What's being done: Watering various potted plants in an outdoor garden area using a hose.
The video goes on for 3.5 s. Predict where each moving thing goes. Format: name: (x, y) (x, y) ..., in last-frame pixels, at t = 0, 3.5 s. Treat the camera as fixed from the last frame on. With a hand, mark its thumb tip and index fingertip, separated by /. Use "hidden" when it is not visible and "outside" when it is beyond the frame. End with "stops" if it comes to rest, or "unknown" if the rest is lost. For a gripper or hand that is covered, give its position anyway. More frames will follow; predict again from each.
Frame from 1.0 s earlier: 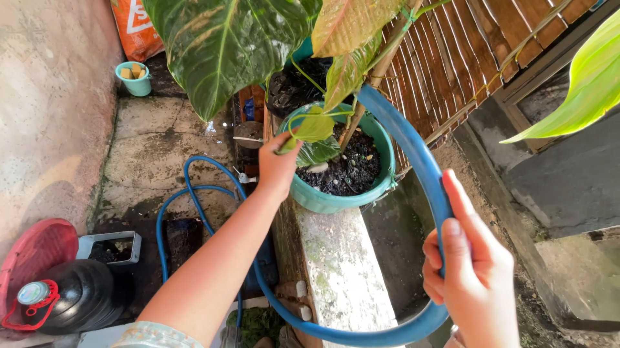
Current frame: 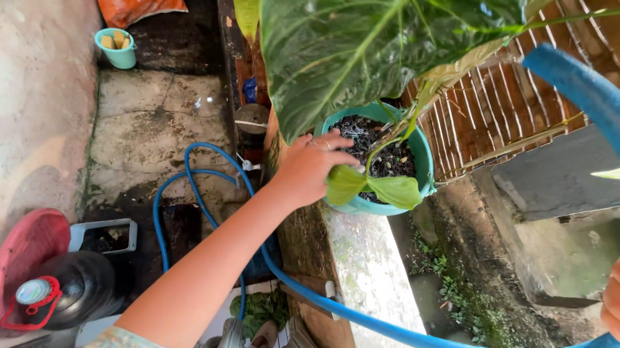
blue garden hose: (426, 339) outside
left hand: (323, 179)/(353, 168) outside
right hand: outside/(598, 197) outside

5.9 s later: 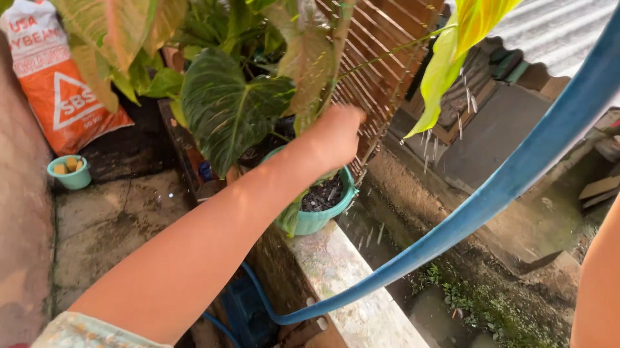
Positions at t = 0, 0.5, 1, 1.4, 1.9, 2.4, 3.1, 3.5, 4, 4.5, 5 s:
blue garden hose: hidden hidden (426, 294) (376, 301) (274, 249) (248, 192) (332, 121) (316, 97) (318, 69) (317, 61) (307, 31)
left hand: (350, 137)/(358, 121) (288, 195)/(294, 191) (279, 188)/(303, 175) (263, 188)/(301, 180) (180, 187)/(206, 154) (105, 189)/(107, 143) (82, 146)/(78, 93) (82, 121)/(72, 63) (91, 118)/(80, 65) (68, 108)/(58, 54) (69, 97)/(65, 48)

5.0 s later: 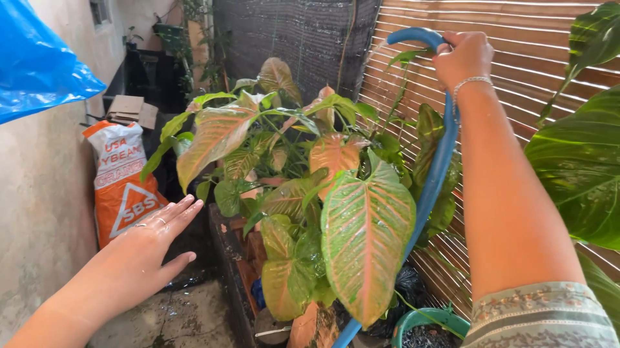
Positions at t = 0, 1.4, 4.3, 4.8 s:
blue garden hose: (438, 169) (549, 284) hidden hidden
left hand: (192, 256)/(201, 197) (229, 253)/(247, 191) (194, 283)/(200, 219) (366, 263)/(406, 229)
right hand: (446, 45)/(447, 35) (542, 91)/(534, 83) unknown

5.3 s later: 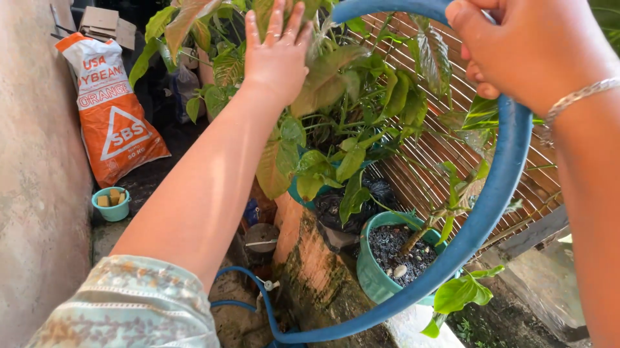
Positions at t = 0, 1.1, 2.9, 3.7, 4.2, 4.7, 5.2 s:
blue garden hose: (489, 208) (505, 205) (184, 179) (161, 108) (177, 111) (217, 141) (246, 148)
left hand: (300, 66)/(310, 19) (225, 162)/(226, 123) (100, 232)/(103, 210) (122, 139)/(119, 130) (131, 122)/(135, 115) (136, 112)/(143, 108) (172, 111)/(181, 110)
right hand: (457, 12)/(466, 35) (497, 42)/(495, 35) (192, 7)/(194, 19) outside (211, 52)/(235, 50) (255, 95)/(269, 92) (262, 120)/(267, 116)

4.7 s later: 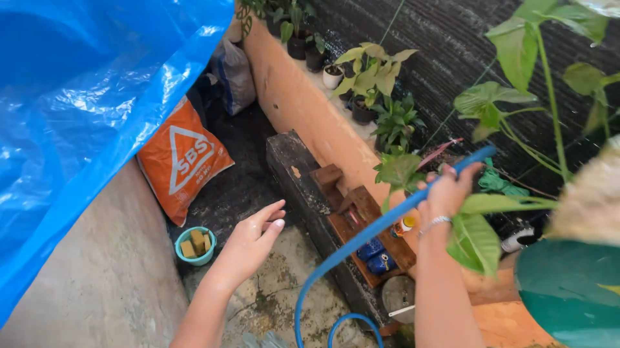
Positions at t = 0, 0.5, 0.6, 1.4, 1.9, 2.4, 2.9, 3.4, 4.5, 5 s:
blue garden hose: (373, 230) (418, 241) (420, 235) (413, 196) (391, 191) (370, 178) (399, 196) (429, 237) (447, 197) (443, 196)
left hand: (281, 223)/(281, 202) (307, 184)/(311, 174) (309, 175)/(313, 167) (350, 124)/(357, 126) (354, 119)/(361, 123) (348, 104)/(356, 111) (374, 118)/(383, 123) (396, 147)/(406, 152) (456, 185)/(483, 182) (436, 181)/(455, 179)
right hand: (456, 167)/(478, 159) (442, 194)/(446, 184) (440, 198)/(446, 186) (415, 189)/(432, 184) (394, 185)/(411, 187) (379, 171)/(395, 177) (408, 189)/(425, 195) (439, 229)/(438, 237) (472, 179)/(462, 185) (446, 189)/(461, 187)

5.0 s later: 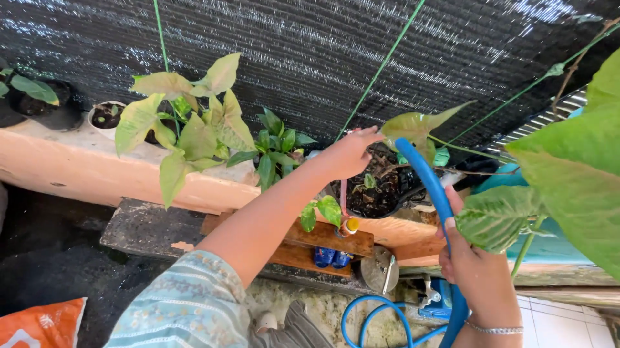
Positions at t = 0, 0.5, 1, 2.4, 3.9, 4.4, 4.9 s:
blue garden hose: (450, 237) (415, 245) (337, 211) (346, 218) (251, 188) (187, 191) (108, 185)
left hand: (368, 159)/(383, 137) (310, 190)/(319, 173) (275, 152)/(281, 144) (288, 213)/(277, 199) (177, 204)/(181, 195) (110, 224)/(112, 222) (110, 149)/(120, 154)
right hand: (447, 224)/(448, 193) (408, 233)/(406, 212) (329, 198)/(321, 174) (338, 209)/(332, 188) (235, 165)/(223, 135) (161, 167)/(157, 137) (97, 186)/(91, 158)

